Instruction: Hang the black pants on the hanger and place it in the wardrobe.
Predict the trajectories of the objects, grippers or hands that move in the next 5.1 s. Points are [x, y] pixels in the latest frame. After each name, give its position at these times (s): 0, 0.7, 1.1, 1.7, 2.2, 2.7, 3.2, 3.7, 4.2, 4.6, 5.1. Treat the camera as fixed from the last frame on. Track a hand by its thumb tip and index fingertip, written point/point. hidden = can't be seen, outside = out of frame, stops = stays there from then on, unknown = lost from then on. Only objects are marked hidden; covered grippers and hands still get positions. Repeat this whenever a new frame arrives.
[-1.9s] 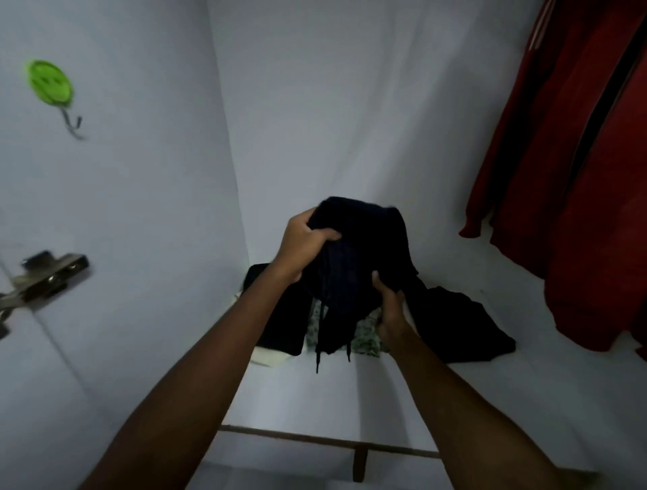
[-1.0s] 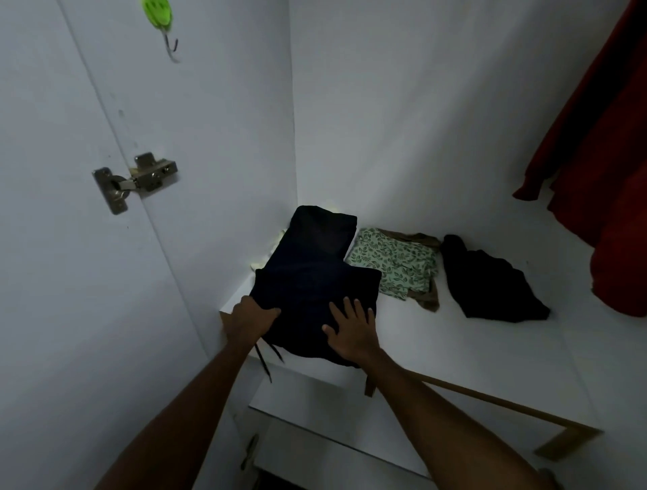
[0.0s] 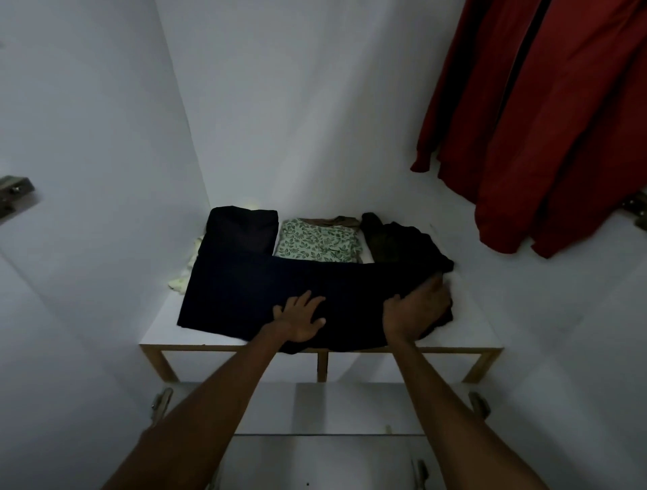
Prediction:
black drawstring pants: [318, 298] [312, 303] [310, 302] stops
blue plastic hanger: hidden hidden hidden hidden outside outside outside outside [378, 79] [325, 192] [254, 268]
left hand: [326, 320]/[323, 299] [296, 308]/[292, 289] [296, 309]/[288, 279] [291, 287]/[300, 273] [355, 126]/[370, 113] outside outside outside [378, 45]/[365, 89] [307, 198]/[311, 202] [226, 243]/[238, 262]
right hand: [400, 298]/[435, 279] [305, 297]/[339, 278] [316, 301]/[332, 273] [318, 285]/[326, 270] [375, 146]/[388, 134] outside outside outside [403, 111]/[396, 111] [346, 231]/[335, 218] [286, 267]/[297, 272]

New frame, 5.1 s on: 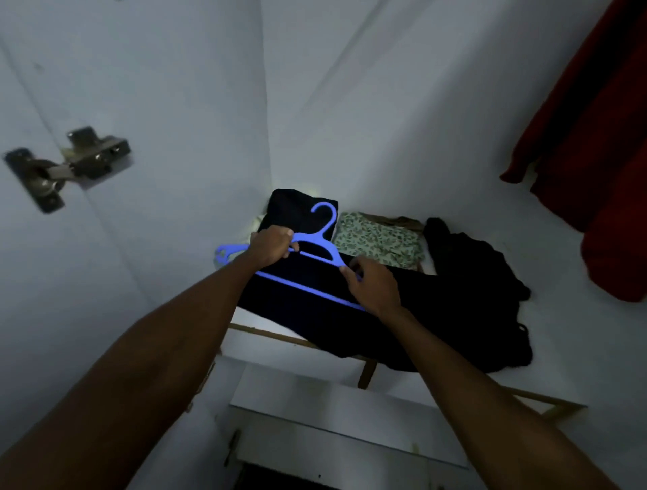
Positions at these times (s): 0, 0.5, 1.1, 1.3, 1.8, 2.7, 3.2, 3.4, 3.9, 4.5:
black drawstring pants: [389, 323] [389, 323] [379, 314] [375, 317] [376, 313] [394, 309] [403, 313] [407, 315] [414, 319] [431, 313]
blue plastic hanger: [308, 261] [280, 266] [240, 258] [232, 264] [234, 261] [297, 282] [321, 289] [329, 286] [334, 292] [333, 285]
left hand: [284, 231]/[293, 252] [246, 268]/[247, 259] [246, 272]/[249, 267] [232, 268]/[244, 272] [229, 263]/[246, 268] [297, 286]/[306, 293] [319, 290]/[326, 294] [326, 290]/[332, 294] [331, 296]/[334, 301] [346, 307]/[344, 296]
right hand: [344, 266]/[353, 272] [293, 281]/[288, 295] [238, 293]/[243, 291] [226, 298]/[227, 304] [249, 282]/[244, 285] [370, 269]/[364, 274] [448, 302]/[445, 289] [462, 309]/[460, 294] [461, 328]/[470, 319] [379, 302]/[365, 285]

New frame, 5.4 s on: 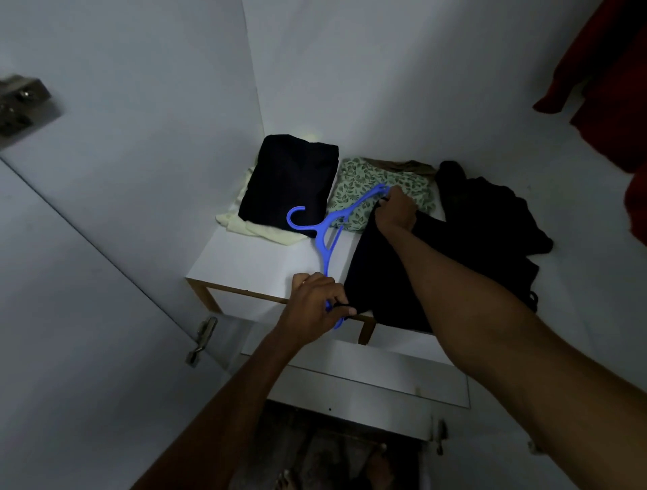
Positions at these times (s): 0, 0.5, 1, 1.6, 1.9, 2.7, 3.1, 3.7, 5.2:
black drawstring pants: [425, 275] [437, 273] [439, 277] [418, 241] [457, 179] outside outside outside hidden
blue plastic hanger: [336, 240] [331, 243] [342, 230] [455, 87] outside hidden hidden hidden hidden
left hand: [354, 304]/[339, 307] [350, 276]/[312, 268] [352, 291]/[337, 296] [364, 147]/[375, 146] [433, 7]/[443, 23] unknown
right hand: [386, 202]/[389, 199] [358, 239]/[372, 216] [365, 248]/[377, 226] [463, 182]/[499, 144] [554, 87]/outside unknown

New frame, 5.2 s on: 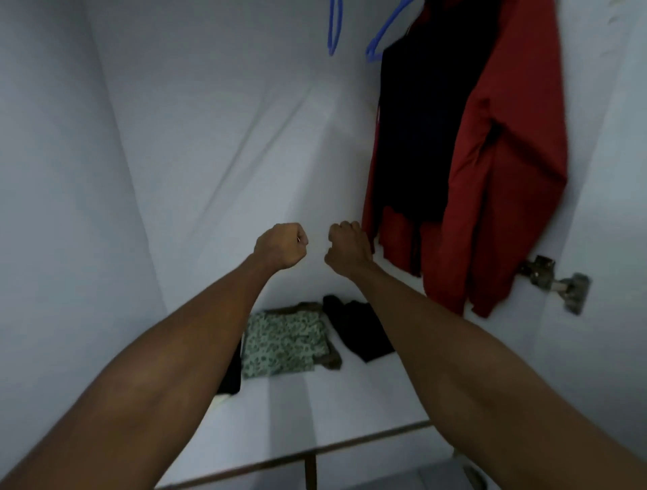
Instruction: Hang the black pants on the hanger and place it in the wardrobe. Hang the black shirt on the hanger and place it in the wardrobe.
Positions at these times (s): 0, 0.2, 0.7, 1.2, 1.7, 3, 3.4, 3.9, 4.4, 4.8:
black button-up shirt: [231, 374] [231, 374] [231, 374] [209, 357] [207, 352] [151, 442] [156, 467] [181, 443] [234, 443] [228, 448]
left hand: [298, 245]/[306, 245] [283, 288]/[292, 288] [255, 370]/[260, 372] [183, 384]/[174, 378] [192, 363]/[165, 363] [139, 426]/[158, 418] [132, 470]/[116, 485] [196, 395]/[197, 390] [275, 434]/[283, 415] [268, 422]/[230, 414]
right hand: [335, 252]/[335, 240] [315, 284]/[317, 273] [285, 356]/[289, 340] [212, 387]/[217, 370] [213, 390]/[218, 365] [187, 413]/[174, 413] [198, 464]/[182, 446] [208, 387]/[200, 406] [293, 406]/[293, 388] [282, 407]/[287, 371]

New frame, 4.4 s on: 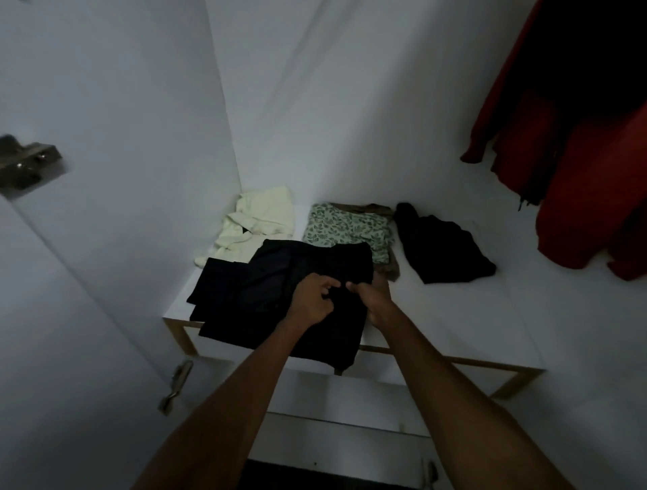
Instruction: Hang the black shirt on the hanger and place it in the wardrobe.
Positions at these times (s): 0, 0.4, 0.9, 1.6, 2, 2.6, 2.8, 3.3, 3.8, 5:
black button-up shirt: [283, 301] [279, 303] [294, 303] [315, 305] [329, 304] [340, 307] [347, 307] [355, 310] [377, 302] [377, 313]
left hand: [325, 306]/[335, 292] [320, 293]/[289, 276] [365, 261]/[374, 272] [379, 307]/[368, 291] [454, 283]/[454, 251] [421, 332]/[419, 308] [379, 320]/[378, 304] [315, 250]/[319, 243] [427, 197]/[430, 179] [470, 285]/[475, 258]
right hand: [347, 289]/[352, 273] [336, 286]/[349, 256] [368, 281]/[378, 256] [387, 327]/[409, 299] [483, 311]/[486, 315] [454, 322]/[454, 310] [466, 288]/[464, 290] [451, 294]/[453, 290] [468, 292]/[475, 289] [490, 334]/[490, 344]

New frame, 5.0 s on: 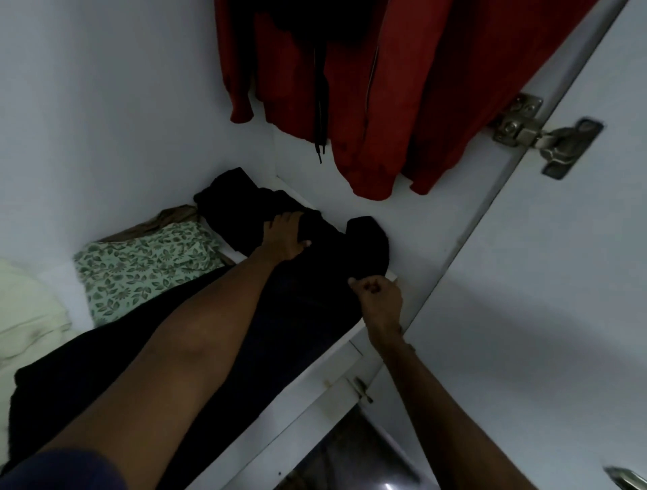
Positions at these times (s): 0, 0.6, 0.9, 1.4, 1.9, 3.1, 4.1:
black button-up shirt: [253, 338] [255, 340] [263, 401] outside outside [211, 307] [221, 319]
left hand: [311, 241]/[300, 213] [309, 254]/[302, 261] [304, 382]/[300, 359] outside outside outside outside
right hand: [355, 281]/[359, 289] [396, 318]/[383, 304] [406, 347]/[391, 321] [398, 443]/[393, 435] [471, 408]/[491, 399] [242, 172]/[221, 115] [118, 282]/[94, 268]

